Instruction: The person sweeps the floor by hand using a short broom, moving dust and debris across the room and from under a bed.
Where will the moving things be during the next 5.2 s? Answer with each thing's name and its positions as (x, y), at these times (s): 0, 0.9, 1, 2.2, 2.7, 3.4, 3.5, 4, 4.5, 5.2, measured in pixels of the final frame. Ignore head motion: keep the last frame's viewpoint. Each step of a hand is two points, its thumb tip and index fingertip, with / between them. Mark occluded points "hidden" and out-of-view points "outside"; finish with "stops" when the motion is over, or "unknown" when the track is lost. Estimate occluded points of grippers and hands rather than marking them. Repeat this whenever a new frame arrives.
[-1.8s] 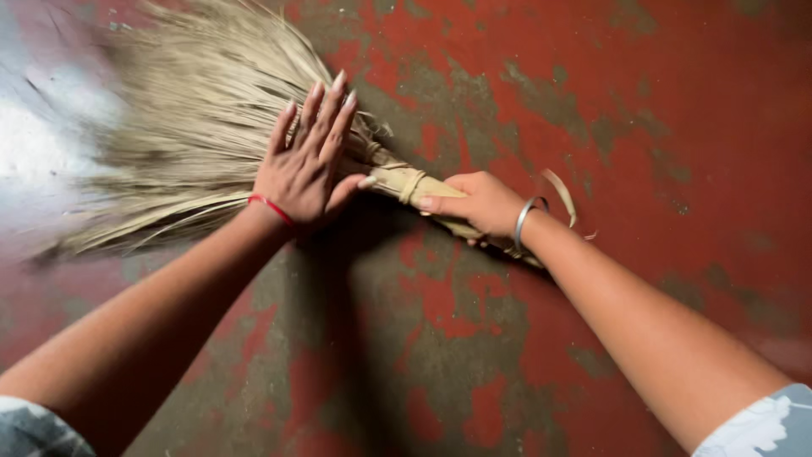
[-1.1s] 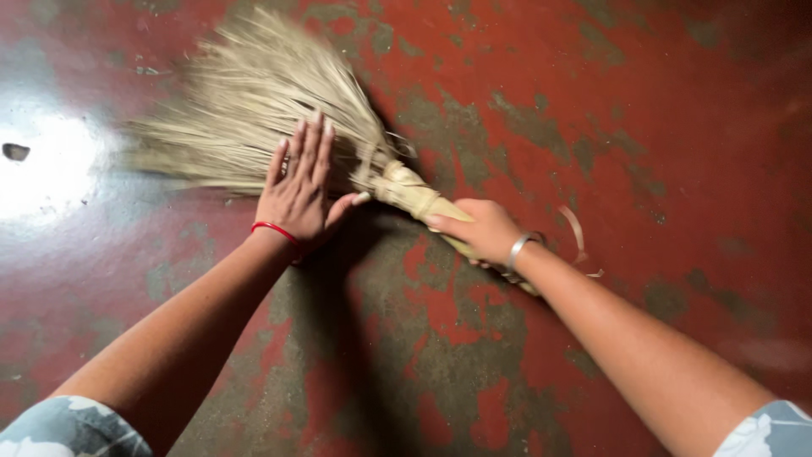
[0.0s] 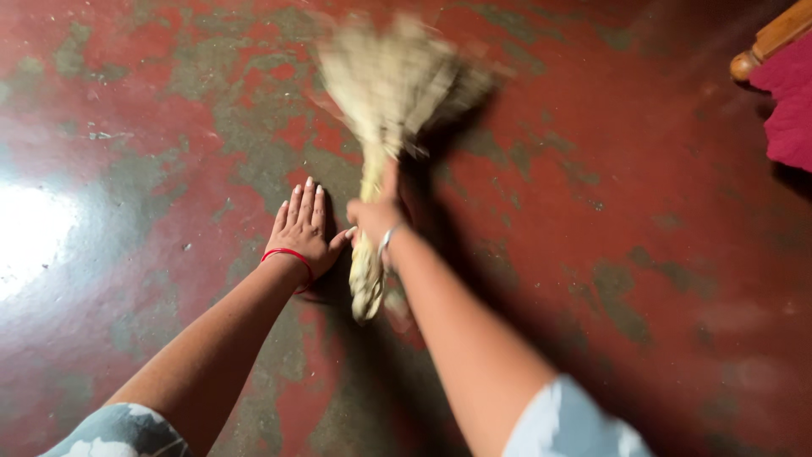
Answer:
short straw hand broom: (382, 133) (469, 147) (391, 142) (537, 80) (546, 121) (612, 141) (590, 140) (390, 94) (545, 178) (504, 199)
left hand: (352, 229)/(317, 185) (381, 259)/(365, 200) (382, 263)/(366, 199) (383, 301)/(370, 208) (411, 243)/(359, 178) (408, 222)/(363, 166) (404, 222)/(359, 166) (388, 241)/(355, 173) (372, 258)/(340, 193) (339, 247)/(321, 195)
right hand: (352, 215)/(389, 163) (430, 247)/(443, 230) (409, 238)/(421, 186) (510, 173)/(537, 140) (516, 179)/(529, 174) (591, 175)/(587, 180) (574, 163)/(570, 169) (429, 146)/(437, 133) (498, 258)/(540, 219) (448, 276)/(493, 242)

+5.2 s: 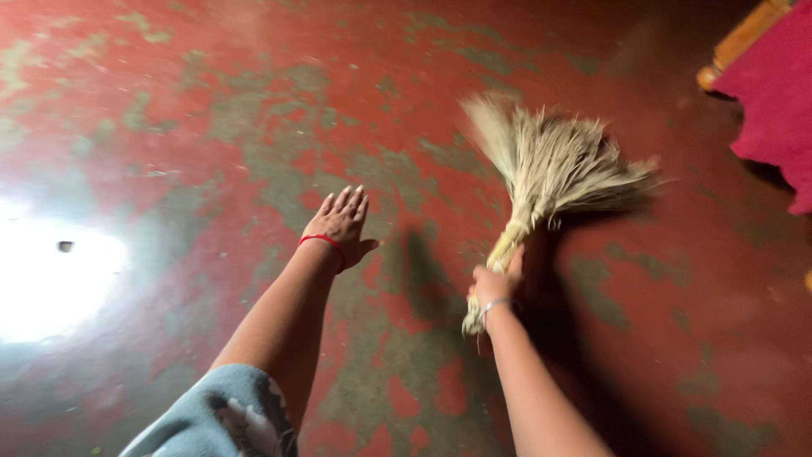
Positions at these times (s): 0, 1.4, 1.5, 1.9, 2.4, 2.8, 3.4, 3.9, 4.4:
short straw hand broom: (533, 203) (383, 197) (389, 209) (282, 166) (312, 242) (217, 180) (141, 261) (206, 338) (162, 287)
left hand: (378, 242)/(363, 194) (332, 201)/(293, 189) (337, 214)/(303, 200) (312, 184)/(291, 201) (288, 275)/(312, 274) (178, 231)/(215, 209) (161, 281)/(129, 291) (198, 378)/(162, 382) (184, 303)/(156, 311)
right hand: (478, 273)/(521, 243) (323, 273)/(343, 261) (309, 284)/(328, 275) (259, 278)/(269, 272) (374, 208)/(383, 206) (329, 184)/(342, 164) (334, 278)/(330, 260) (371, 325)/(380, 293) (375, 329)/(369, 274)

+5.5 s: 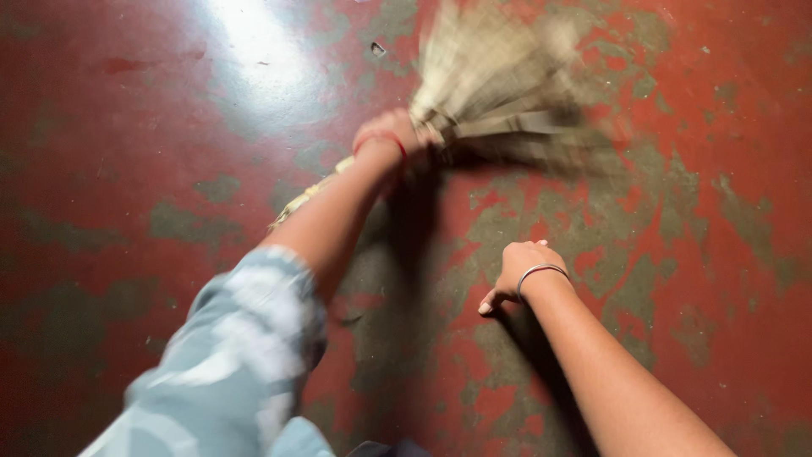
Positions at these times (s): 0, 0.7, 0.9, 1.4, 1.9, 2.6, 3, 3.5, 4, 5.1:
short straw hand broom: (434, 119) (530, 163) (520, 108) (744, 239) (599, 136) (810, 252) outside outside outside outside
left hand: (439, 136)/(407, 127) (526, 177)/(495, 165) (529, 133)/(503, 143) (558, 225)/(542, 164) (562, 243)/(555, 183) (588, 255)/(577, 185) (614, 206)/(652, 113) (593, 254)/(652, 182) (585, 274)/(610, 197) (676, 378)/(736, 323)
right hand: (485, 313)/(518, 282) (487, 319)/(536, 260) (495, 289)/(532, 259) (616, 318)/(679, 315) (570, 251)/(617, 196) (740, 324)/(760, 298) outside outside (678, 213)/(740, 194) (739, 423)/(727, 432)

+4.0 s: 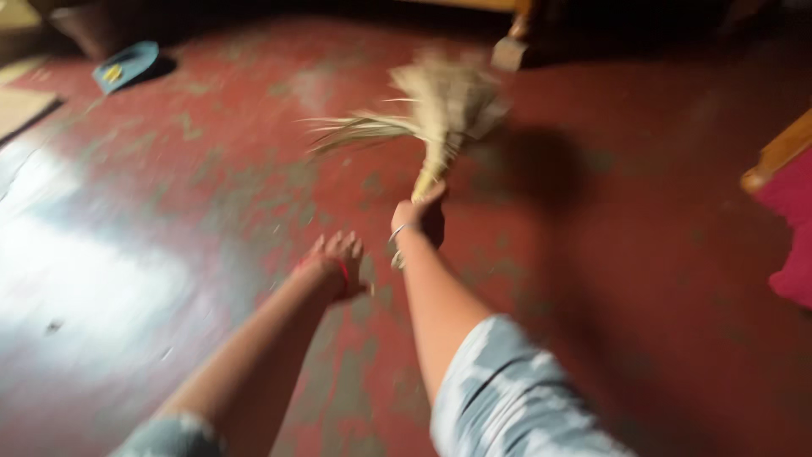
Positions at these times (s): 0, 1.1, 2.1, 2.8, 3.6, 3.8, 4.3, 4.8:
short straw hand broom: (443, 140) (660, 294) (608, 168) (621, 169) (590, 153) (466, 130) (584, 153) (427, 149)
left hand: (372, 283)/(357, 232) (476, 305)/(479, 252) (469, 313)/(474, 239) (450, 285)/(438, 215) (427, 287)/(436, 216) (429, 286)/(430, 216) (435, 271)/(421, 207) (432, 266)/(417, 206)
right hand: (402, 218)/(420, 190) (542, 306)/(547, 317) (618, 258)/(643, 223) (581, 217)/(602, 199) (563, 212)/(577, 197) (473, 199)/(477, 170) (554, 201)/(579, 184) (447, 215)/(457, 169)

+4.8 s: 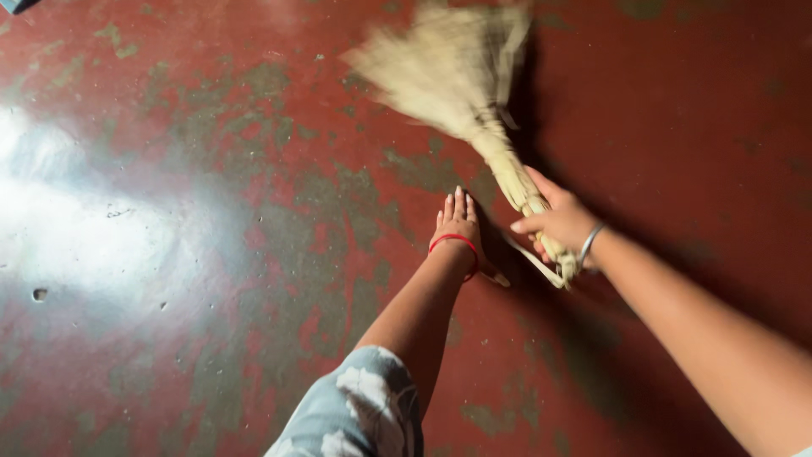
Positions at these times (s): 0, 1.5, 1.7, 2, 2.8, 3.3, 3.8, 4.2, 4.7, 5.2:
short straw hand broom: (482, 124) (658, 158) (533, 131) (549, 94) (460, 98) (490, 152) (407, 140) (450, 250) (334, 161) (361, 218)
left hand: (498, 279)/(464, 194) (484, 297)/(431, 220) (486, 293)/(436, 220) (477, 285)/(430, 214) (412, 207)/(380, 201) (418, 188)/(391, 188) (420, 154)/(417, 182) (433, 273)/(419, 263) (344, 187)/(324, 206) (355, 240)/(330, 245)
right hand: (522, 222)/(531, 151) (597, 220)/(592, 232) (500, 233)/(517, 205) (517, 204)/(545, 155) (475, 196)/(486, 151) (470, 251)/(502, 206) (447, 222)/(446, 198) (534, 146)/(536, 133) (503, 167)/(505, 155) (439, 191)/(437, 180)

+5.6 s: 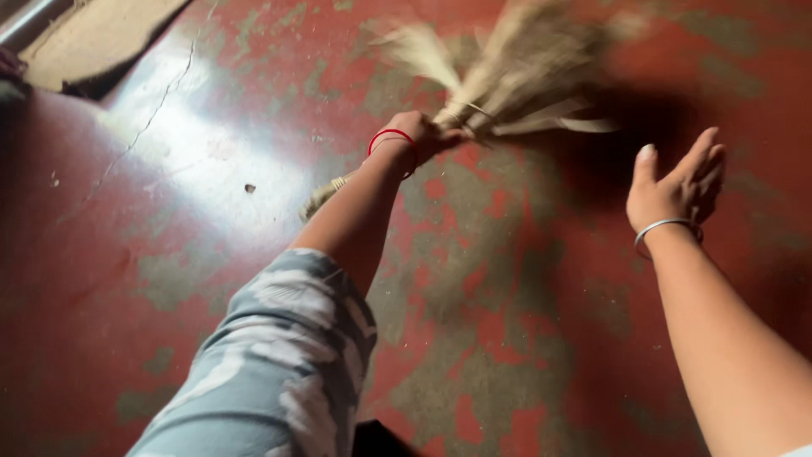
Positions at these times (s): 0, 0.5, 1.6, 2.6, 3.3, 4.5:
short straw hand broom: (467, 117) (415, 195) (443, 105) (579, 75) (572, 122) (527, 92)
left hand: (461, 138)/(425, 149) (402, 213)/(389, 221) (461, 124)/(430, 135) (616, 99)/(596, 118) (548, 228)/(501, 186) (552, 267)/(520, 198)
right hand: (647, 154)/(714, 135) (614, 185)/(659, 170) (657, 163)/(686, 149) (599, 184)/(591, 188) (570, 231)/(592, 201) (555, 195)/(577, 150)

